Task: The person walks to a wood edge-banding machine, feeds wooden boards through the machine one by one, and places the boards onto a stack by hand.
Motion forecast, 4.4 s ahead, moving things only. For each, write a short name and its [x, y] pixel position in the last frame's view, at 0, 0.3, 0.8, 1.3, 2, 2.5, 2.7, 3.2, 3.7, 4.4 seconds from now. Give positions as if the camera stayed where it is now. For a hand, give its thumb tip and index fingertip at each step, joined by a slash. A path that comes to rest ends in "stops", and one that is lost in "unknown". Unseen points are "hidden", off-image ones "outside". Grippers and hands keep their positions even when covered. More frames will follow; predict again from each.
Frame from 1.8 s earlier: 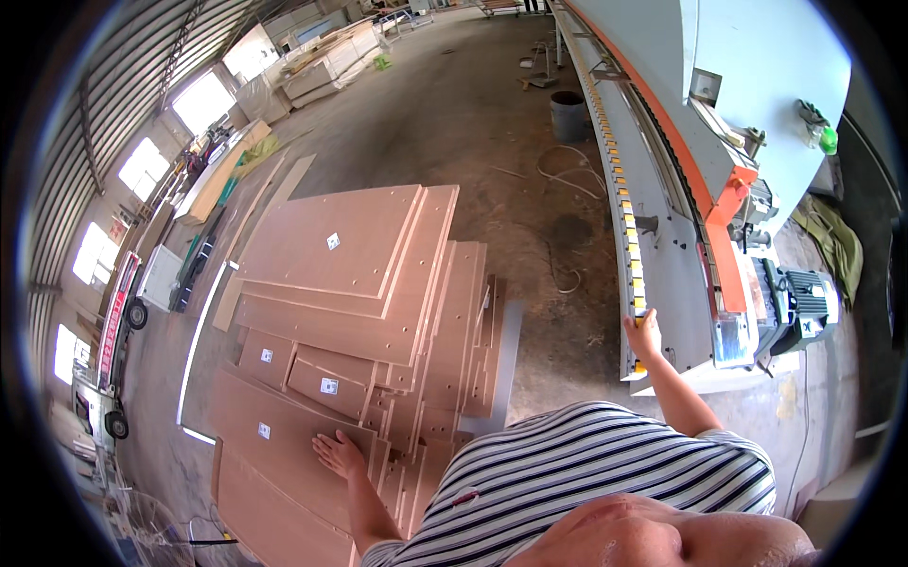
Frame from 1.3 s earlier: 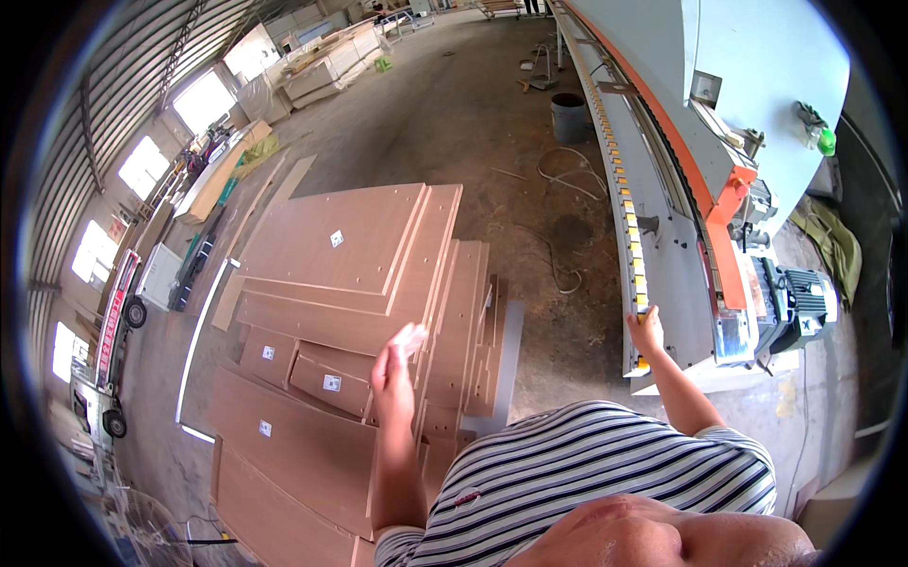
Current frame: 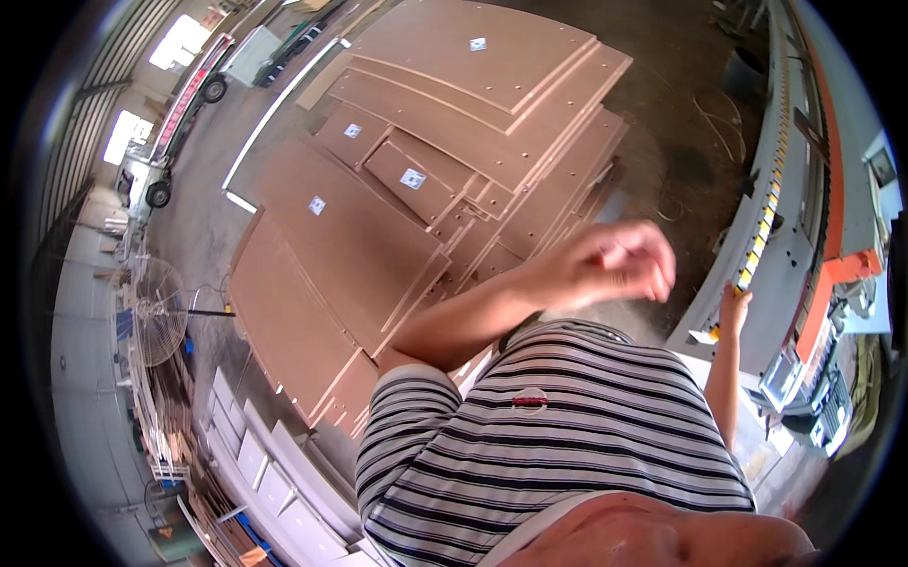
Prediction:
narrow brown board with orange sticker: [810, 135] [810, 135] [810, 135] [810, 135] [812, 259] [636, 190] [590, 144] [593, 87] [586, 88] [586, 88]
left hand: [638, 274]/[647, 283] [464, 256]/[477, 259] [389, 309]/[375, 314] [379, 306]/[356, 292] [487, 281]/[484, 268] [574, 241]/[577, 240] [523, 240]/[528, 241] [470, 297]/[474, 297] [508, 280]/[513, 284] [525, 295]/[528, 302]
right hand: [729, 282]/[741, 292] [731, 286]/[742, 295] [665, 240]/[673, 223] [745, 254]/[750, 250] [770, 253]/[767, 252] [623, 217]/[614, 213] [588, 161]/[584, 164] [577, 112]/[596, 110] [738, 180]/[746, 179] [789, 218]/[785, 219]

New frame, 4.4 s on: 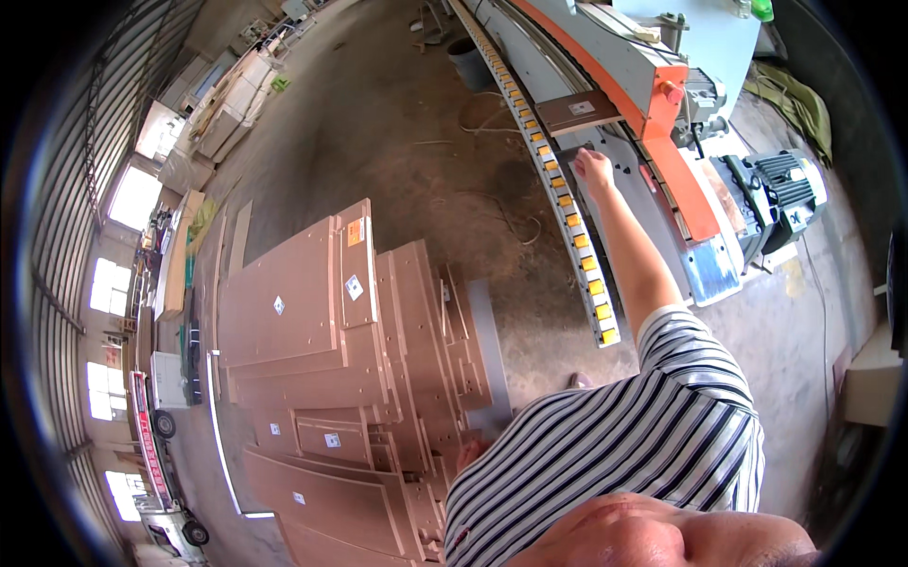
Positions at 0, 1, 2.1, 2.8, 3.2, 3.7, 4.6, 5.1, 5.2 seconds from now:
narrow brown board with white label: [577, 111] [450, 245] [341, 297] stops
left hand: [472, 440]/[481, 439] [465, 441]/[472, 439] [459, 447]/[465, 445] [466, 458]/[473, 455] [482, 444]/[486, 442] [409, 431]/[420, 408] unknown
right hand: [580, 148]/[579, 151] [472, 272]/[471, 270] [392, 351]/[381, 312] [440, 384]/[426, 363] [572, 271]/[574, 236] [586, 283]/[591, 243] [586, 282]/[593, 243] [585, 272]/[595, 247] [594, 261]/[601, 249]

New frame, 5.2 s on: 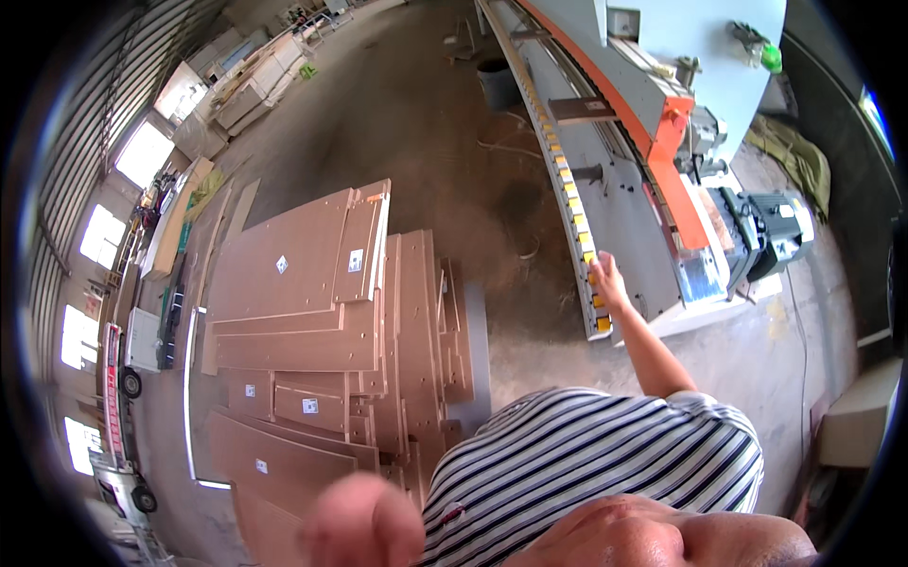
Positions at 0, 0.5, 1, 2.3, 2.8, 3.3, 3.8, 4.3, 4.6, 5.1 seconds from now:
small brown board with white label: [582, 109] [582, 109] [629, 175] [253, 360] [250, 352] stops
small oblong brown board with white label: [528, 34] [528, 34] [528, 34] [528, 34] [528, 34] [613, 156] [535, 233] [344, 391] [312, 368] [309, 350]
left hand: [416, 544]/outside [475, 424]/[461, 405] [486, 422]/[476, 412] [270, 365]/[282, 366] [423, 397]/[418, 390] [456, 429]/[457, 426] [454, 393]/[462, 386] [403, 397]/[401, 391] [347, 372]/[343, 373] [356, 366]/[335, 360]
right hand: [596, 262]/[602, 254] [596, 203]/[591, 211] [636, 172]/[632, 172] [489, 340]/[485, 344] [589, 220]/[586, 225] [604, 172]/[603, 178] [550, 265]/[546, 263] [428, 352]/[423, 359] [449, 352]/[446, 360] [519, 343]/[515, 350]

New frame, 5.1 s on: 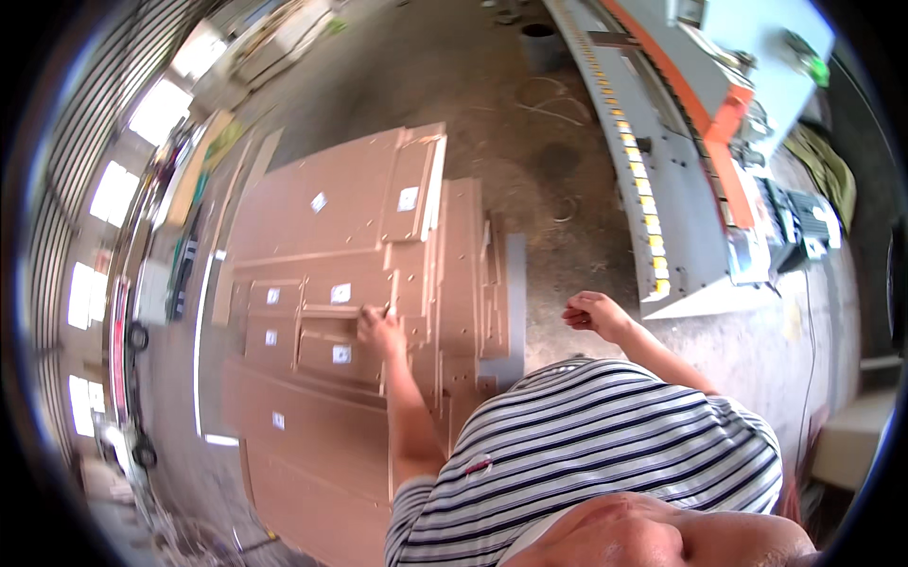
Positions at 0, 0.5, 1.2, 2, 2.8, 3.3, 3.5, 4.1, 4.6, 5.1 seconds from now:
small brown board with white label: [613, 40] [613, 40] [613, 40] [695, 148] [363, 284] [277, 292] stops
left hand: [394, 313]/[372, 306] [487, 344]/[464, 323] [525, 387]/[518, 384] [538, 377]/[531, 378] [410, 316]/[412, 310] [291, 289]/[298, 299] [339, 292]/[338, 292] [508, 370]/[491, 349] [526, 376]/[522, 363] [528, 379]/[524, 369]
right hand: [577, 298]/[571, 305] [640, 235]/[651, 212] [643, 206]/[652, 197] [693, 162]/[686, 157] [491, 283]/[480, 287] [548, 290]/[542, 294] [567, 290]/[562, 295] [633, 232]/[645, 201] [633, 231]/[645, 199] [647, 164]/[645, 169]

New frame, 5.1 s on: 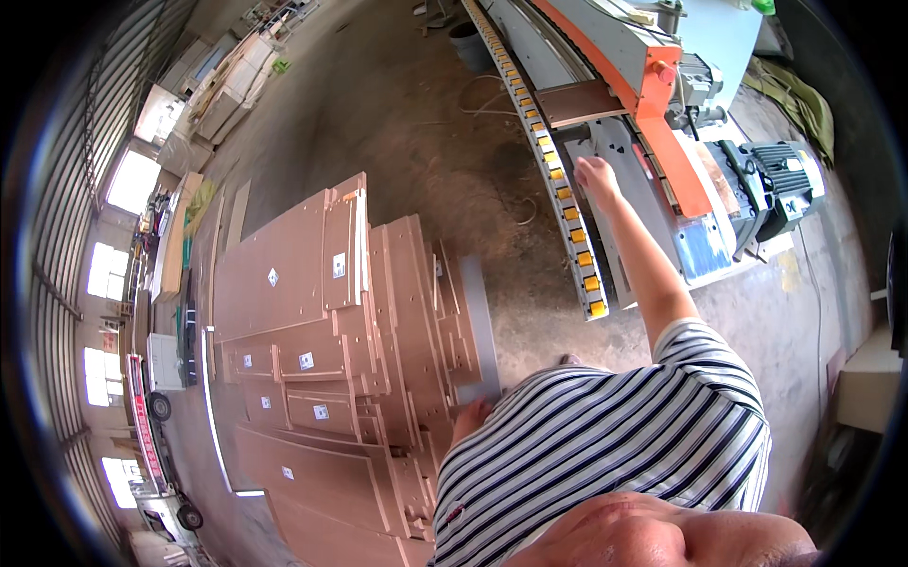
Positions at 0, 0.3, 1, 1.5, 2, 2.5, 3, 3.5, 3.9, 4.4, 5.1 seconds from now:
oblong brown board with white label: [579, 102] [604, 122] [316, 391] [299, 387] [300, 359] stops
wide brown board with drilled holes: hidden hidden hidden hidden hidden [493, 78] [493, 78] [493, 78] [493, 78] [625, 168] [429, 298]
left hand: [489, 408]/[485, 398] [488, 413]/[484, 406] [439, 369]/[439, 349] [338, 377]/[346, 375] [348, 354]/[323, 367] [353, 376]/[329, 383] [375, 507]/[372, 529] [380, 494]/[372, 506] [383, 477]/[356, 483] [371, 471]/[347, 467] [454, 354]/[463, 331]
right hand: [574, 162]/[574, 167] [586, 136]/[585, 141] [486, 323]/[475, 317] [430, 357]/[428, 360] [493, 343]/[490, 346] [523, 321]/[518, 323] [410, 418]/[406, 411] [386, 453]/[369, 434] [385, 455]/[368, 436] [651, 225]/[649, 230] [538, 330]/[523, 307]

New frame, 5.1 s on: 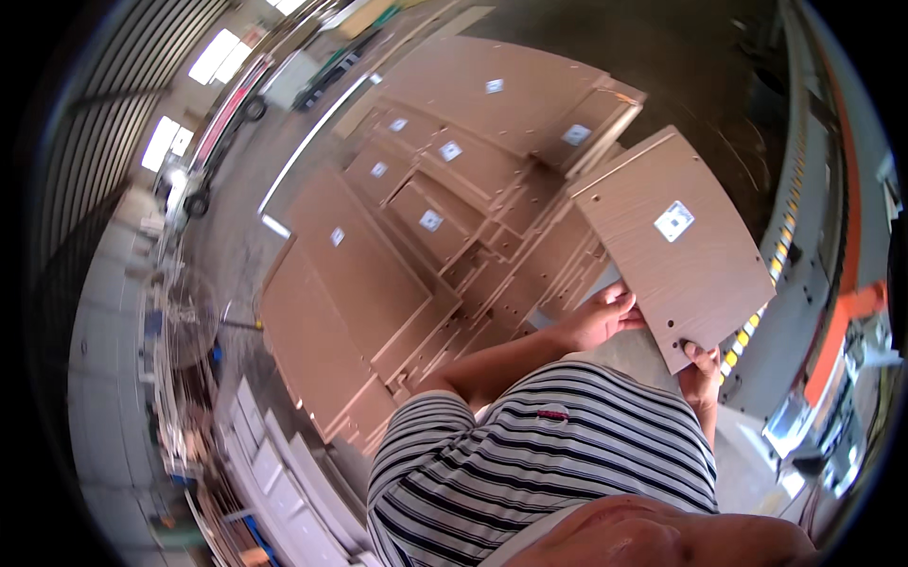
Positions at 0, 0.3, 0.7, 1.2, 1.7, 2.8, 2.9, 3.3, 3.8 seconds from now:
wide brown board with drilled holes: [674, 244] [490, 228] [354, 257] [380, 293] [378, 290] [365, 284] stops
wide brown board with white label: hidden hidden hidden [792, 130] [792, 130] [830, 317] [832, 322] [676, 264] [364, 295]
left hand: [631, 297]/[643, 288] [479, 272]/[496, 266] [350, 278]/[350, 279] [361, 255]/[348, 241] [360, 239]/[346, 234] [538, 343]/[541, 331] [539, 342]/[543, 331] [578, 309]/[597, 300] [407, 327]/[411, 321]
right hand: [692, 348]/[694, 321] [591, 296]/[577, 282] [575, 299]/[566, 298] [580, 305]/[574, 307] [689, 312]/[680, 311] [799, 311]/[799, 310] [798, 316]/[799, 317] [670, 325]/[669, 306] [553, 305]/[545, 306]

